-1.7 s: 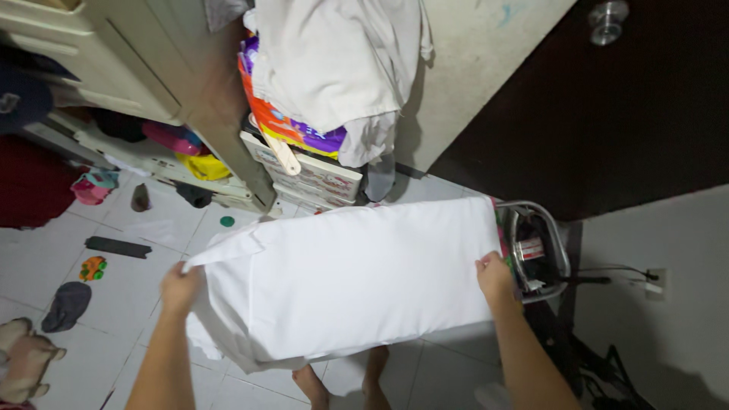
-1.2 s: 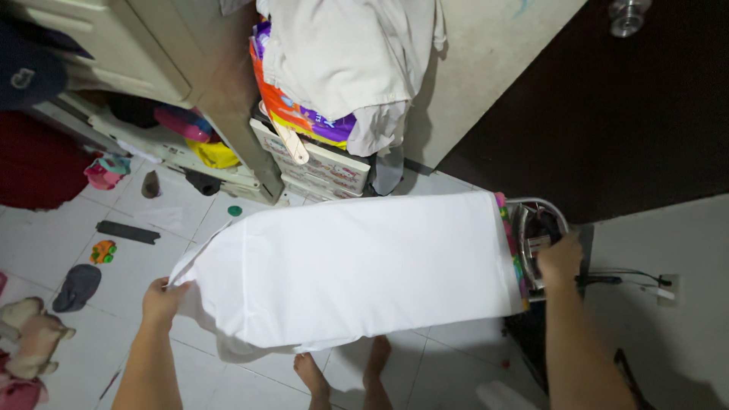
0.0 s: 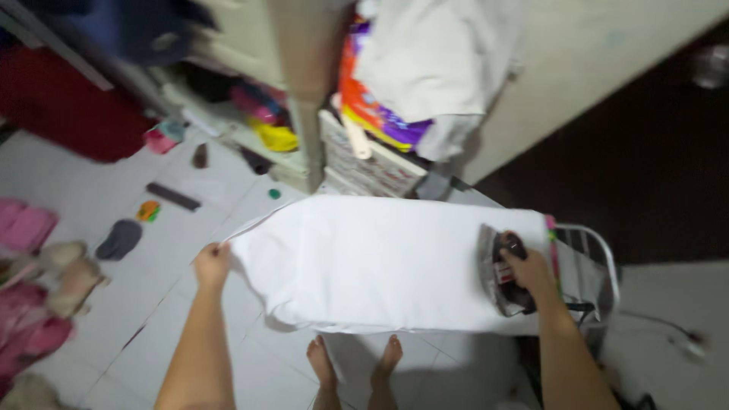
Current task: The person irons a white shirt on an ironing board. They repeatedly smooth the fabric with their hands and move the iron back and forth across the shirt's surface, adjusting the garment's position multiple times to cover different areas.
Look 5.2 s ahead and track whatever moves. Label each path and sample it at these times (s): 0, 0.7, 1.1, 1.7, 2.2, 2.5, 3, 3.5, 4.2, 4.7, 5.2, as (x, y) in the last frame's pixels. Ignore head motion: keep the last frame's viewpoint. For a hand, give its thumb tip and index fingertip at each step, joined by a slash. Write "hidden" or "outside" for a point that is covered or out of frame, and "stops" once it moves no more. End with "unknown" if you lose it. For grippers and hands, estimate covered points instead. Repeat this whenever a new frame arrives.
black and silver clothes iron: (508, 271) (325, 269) (297, 269) (352, 260) (294, 270) (346, 261) (462, 259) (538, 278) (572, 282) (566, 271) (566, 271)
left hand: (228, 241)/(225, 246) (226, 246)/(227, 249) (231, 250)/(230, 249) (223, 257)/(218, 249) (233, 268)/(232, 247) (241, 265)/(225, 243) (369, 280)/(352, 243) (368, 289)/(352, 244) (472, 297)/(490, 266) (500, 275)/(520, 258) (532, 271)/(537, 270)
right hand: (502, 252)/(509, 257) (303, 265)/(314, 254) (267, 268)/(277, 256) (338, 247)/(352, 248) (271, 268)/(281, 255) (332, 245)/(347, 243) (460, 237)/(472, 246) (541, 256)/(552, 264) (568, 259)/(582, 267) (525, 280)/(534, 275) (521, 289)/(528, 290)

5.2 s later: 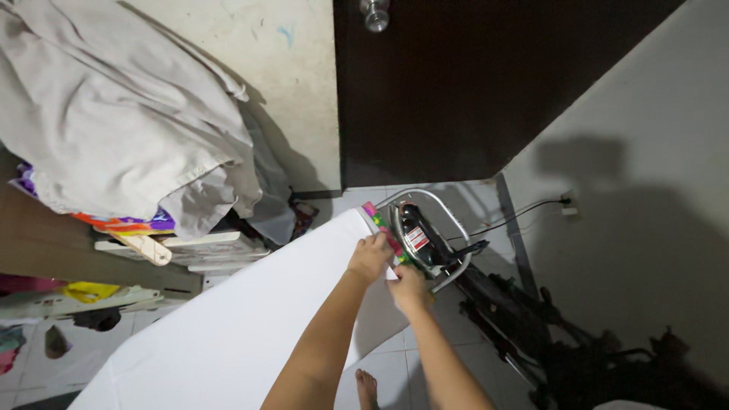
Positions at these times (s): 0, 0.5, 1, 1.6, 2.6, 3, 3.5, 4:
white shirt: (245, 336) (247, 331) (247, 324) (239, 357) (239, 357) (239, 357) (248, 359) (223, 374)
black and silver clothes iron: (419, 238) (419, 238) (419, 238) (423, 235) (373, 267) (268, 334) outside outside
left hand: (383, 262)/(390, 256) (363, 213)/(364, 212) (360, 224)/(372, 201) (326, 313)/(330, 286) (196, 401)/(164, 383) outside/(166, 395) outside outside
right hand: (389, 280)/(396, 277) (418, 266)/(421, 263) (427, 274)/(428, 273) (420, 223)/(437, 218) (367, 247)/(380, 253) (252, 325)/(265, 312) outside outside

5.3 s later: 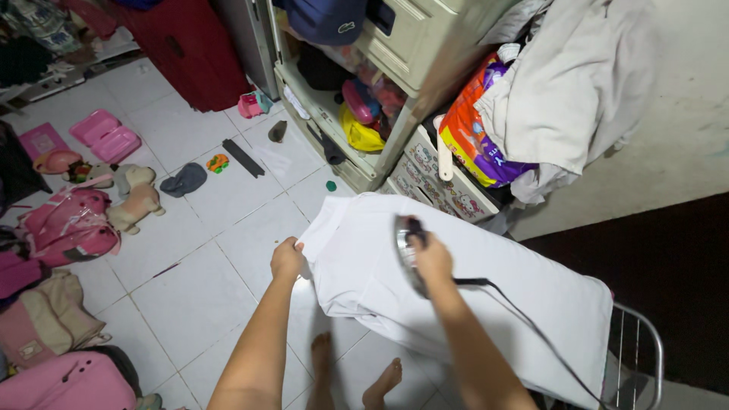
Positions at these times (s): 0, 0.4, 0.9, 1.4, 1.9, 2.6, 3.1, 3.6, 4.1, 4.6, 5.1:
black and silver clothes iron: (413, 255) (398, 259) (421, 267) (408, 287) (471, 300) (457, 299) (400, 270) (532, 320) (597, 353) (628, 374) (636, 366)
left hand: (300, 246)/(297, 243) (320, 242)/(316, 227) (311, 239)/(323, 229) (323, 250)/(322, 220) (393, 277)/(397, 249) (380, 274)/(376, 248) (342, 262)/(339, 236) (426, 295)/(415, 264) (469, 328)/(487, 285) (476, 337)/(494, 293) (439, 298)/(450, 270)
right hand: (413, 237)/(422, 241) (393, 245)/(401, 241) (421, 250)/(428, 253) (396, 280)/(402, 269) (471, 285)/(479, 287) (449, 288)/(453, 285) (386, 259)/(398, 258) (536, 304)/(539, 316) (604, 335)/(607, 349) (632, 353)/(633, 364) (619, 379)/(631, 379)

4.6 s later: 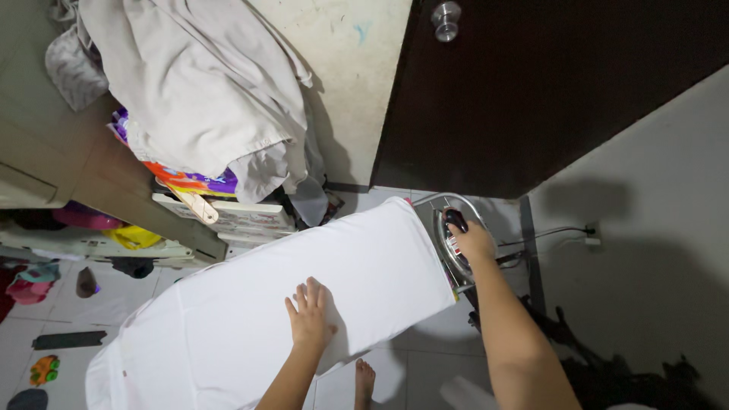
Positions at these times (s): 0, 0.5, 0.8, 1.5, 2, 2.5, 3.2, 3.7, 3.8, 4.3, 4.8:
white shirt: (271, 313) (271, 313) (280, 315) (286, 319) (290, 325) (283, 333) (278, 309) (259, 321) (263, 317) (273, 308) (271, 314)
left hand: (335, 332)/(320, 284) (280, 331)/(266, 303) (191, 378)/(164, 359) outside outside outside (186, 377)/(173, 355) (175, 366)/(167, 344) (172, 361)/(170, 350) (150, 389)/(103, 395) (163, 404)/outside
right hand: (451, 226)/(462, 230) (451, 258)/(455, 252) (458, 295)/(470, 287) (438, 310)/(445, 303) (440, 326)/(433, 315) (426, 310)/(423, 318) (380, 317)/(405, 301) (386, 240)/(376, 232) (386, 219)/(383, 215) (369, 248)/(366, 230) (356, 230)/(364, 229)

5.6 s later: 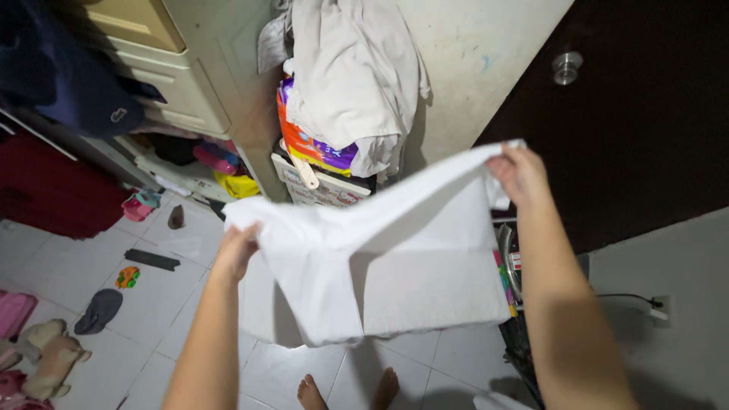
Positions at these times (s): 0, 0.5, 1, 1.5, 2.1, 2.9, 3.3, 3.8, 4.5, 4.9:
white shirt: (364, 228) (370, 235) (364, 262) (370, 272) (377, 279) (374, 265) (371, 255) (353, 264) (351, 271) (350, 274)
left hand: (256, 225)/(258, 215) (250, 259)/(254, 259) (299, 297)/(287, 291) (291, 329)/(287, 323) (287, 365)/(284, 358) (235, 246)/(229, 254) (210, 257)/(201, 254) (215, 258)/(207, 262) (256, 299)/(244, 302) (251, 295)/(244, 296)
right hand: (507, 148)/(501, 147) (516, 229)/(520, 228) (478, 273)/(480, 267) (475, 297)/(480, 290) (485, 306)/(496, 299) (478, 218)/(483, 217) (510, 212)/(511, 211) (414, 256)/(425, 233) (311, 289)/(313, 260) (291, 270)/(282, 255)

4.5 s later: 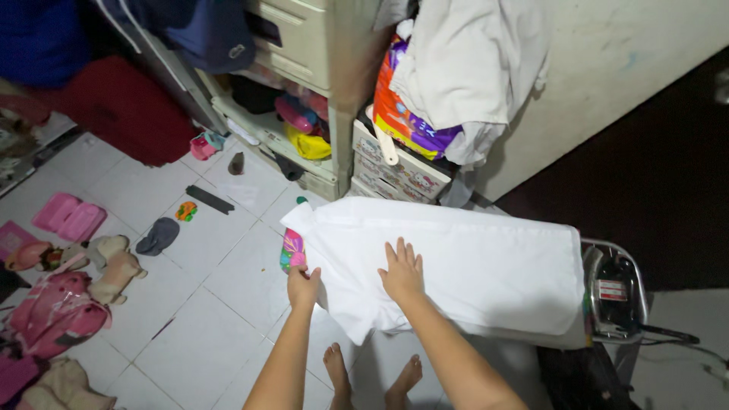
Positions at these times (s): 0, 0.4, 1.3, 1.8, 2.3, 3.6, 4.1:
white shirt: (435, 268) (436, 272) (453, 256) stops
black and silver clothes iron: (613, 292) (613, 292) (613, 292) (612, 292) (611, 304) (545, 310) (550, 291)
left hand: (319, 269)/(306, 269) (316, 264)/(308, 264) (372, 270)/(376, 252) (431, 275)/(432, 241) (464, 308)/(464, 257) (448, 321)/(460, 255) (448, 321)/(460, 254)
right hand: (379, 273)/(385, 244) (360, 249)/(354, 232) (484, 264)/(503, 247) (604, 283)/(635, 275) (616, 285)/(624, 293) (554, 292)/(552, 301) (557, 272)/(562, 262)

